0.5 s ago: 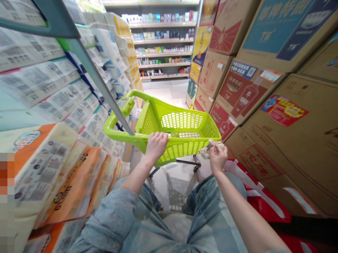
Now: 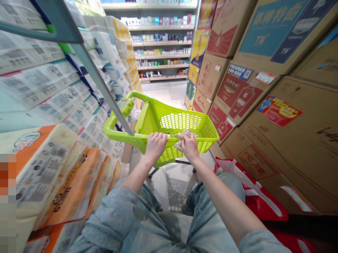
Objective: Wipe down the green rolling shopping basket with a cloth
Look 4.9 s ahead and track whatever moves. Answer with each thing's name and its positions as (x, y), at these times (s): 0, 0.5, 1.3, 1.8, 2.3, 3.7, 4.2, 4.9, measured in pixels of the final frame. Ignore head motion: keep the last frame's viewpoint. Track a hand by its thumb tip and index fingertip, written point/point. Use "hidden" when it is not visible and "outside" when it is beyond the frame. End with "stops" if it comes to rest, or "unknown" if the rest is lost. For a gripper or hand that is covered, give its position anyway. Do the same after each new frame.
green rolling shopping basket: (168, 134) (168, 134) (168, 133) (169, 133) (170, 134) (162, 130) (163, 130) (166, 128)
gray patterned cloth: (183, 140) (184, 140) (183, 142) (178, 140) (177, 140) (182, 135) (166, 136) (174, 141)
left hand: (167, 140)/(165, 140) (168, 141)/(165, 142) (168, 141)/(165, 142) (158, 139)/(162, 133) (139, 135)/(137, 128) (141, 132)/(135, 125) (146, 135)/(137, 124) (156, 136)/(145, 121)
right hand: (184, 140)/(180, 134) (184, 143)/(183, 139) (184, 142)/(183, 141) (176, 142)/(177, 140) (176, 140)/(176, 140) (180, 137)/(180, 132) (165, 139)/(161, 130) (171, 142)/(175, 136)

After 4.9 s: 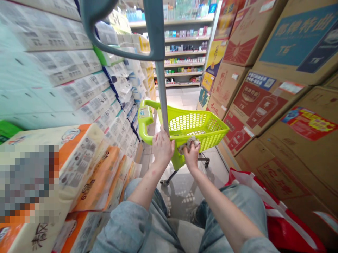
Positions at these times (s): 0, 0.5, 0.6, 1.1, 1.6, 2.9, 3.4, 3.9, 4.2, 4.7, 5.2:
gray patterned cloth: (189, 145) (184, 155) (184, 153) (183, 153) (186, 143) (176, 135) (178, 137) (176, 147) (177, 145) (183, 147) (183, 151)
left hand: (173, 139)/(165, 125) (175, 138)/(167, 123) (175, 138)/(167, 123) (175, 138)/(167, 123) (175, 138)/(167, 123) (170, 140)/(163, 125) (166, 139)/(164, 135) (168, 140)/(164, 138) (171, 139)/(167, 139) (176, 139)/(172, 138) (177, 139)/(173, 138)
right hand: (186, 146)/(190, 140) (184, 156)/(180, 152) (187, 153)/(183, 148) (182, 158)/(179, 150) (185, 144)/(184, 140) (177, 139)/(174, 129) (179, 137)/(175, 132) (174, 150)/(176, 146) (171, 147)/(178, 146) (177, 149)/(183, 148) (178, 152)/(184, 150)

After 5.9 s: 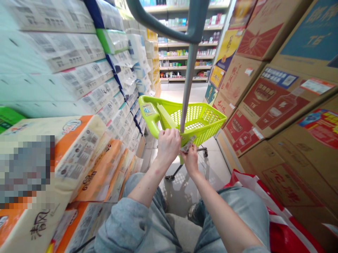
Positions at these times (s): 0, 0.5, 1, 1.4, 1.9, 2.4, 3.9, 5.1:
gray patterned cloth: (187, 146) (184, 154) (186, 159) (189, 140) (184, 135) (179, 131) (189, 89) (198, 121)
left hand: (181, 137)/(177, 136) (182, 137)/(178, 136) (182, 137)/(179, 135) (182, 138)/(179, 137) (178, 138)/(179, 123) (168, 135)/(171, 117) (165, 123)/(170, 129) (179, 129)/(181, 132)
right hand: (181, 149)/(186, 143) (180, 156)/(184, 154) (179, 156)/(180, 161) (185, 145)/(185, 146) (184, 131)/(182, 128) (179, 127)/(177, 121) (191, 59)/(190, 68) (193, 123)/(198, 117)

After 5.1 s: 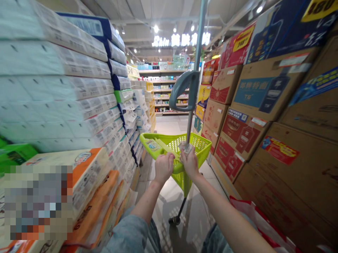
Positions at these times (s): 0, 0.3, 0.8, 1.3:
gray patterned cloth: (186, 149) (185, 154) (184, 152) (186, 160)
right hand: (182, 150)/(186, 146) (182, 156)/(184, 153) (183, 148)/(184, 144) (187, 157)/(184, 156)

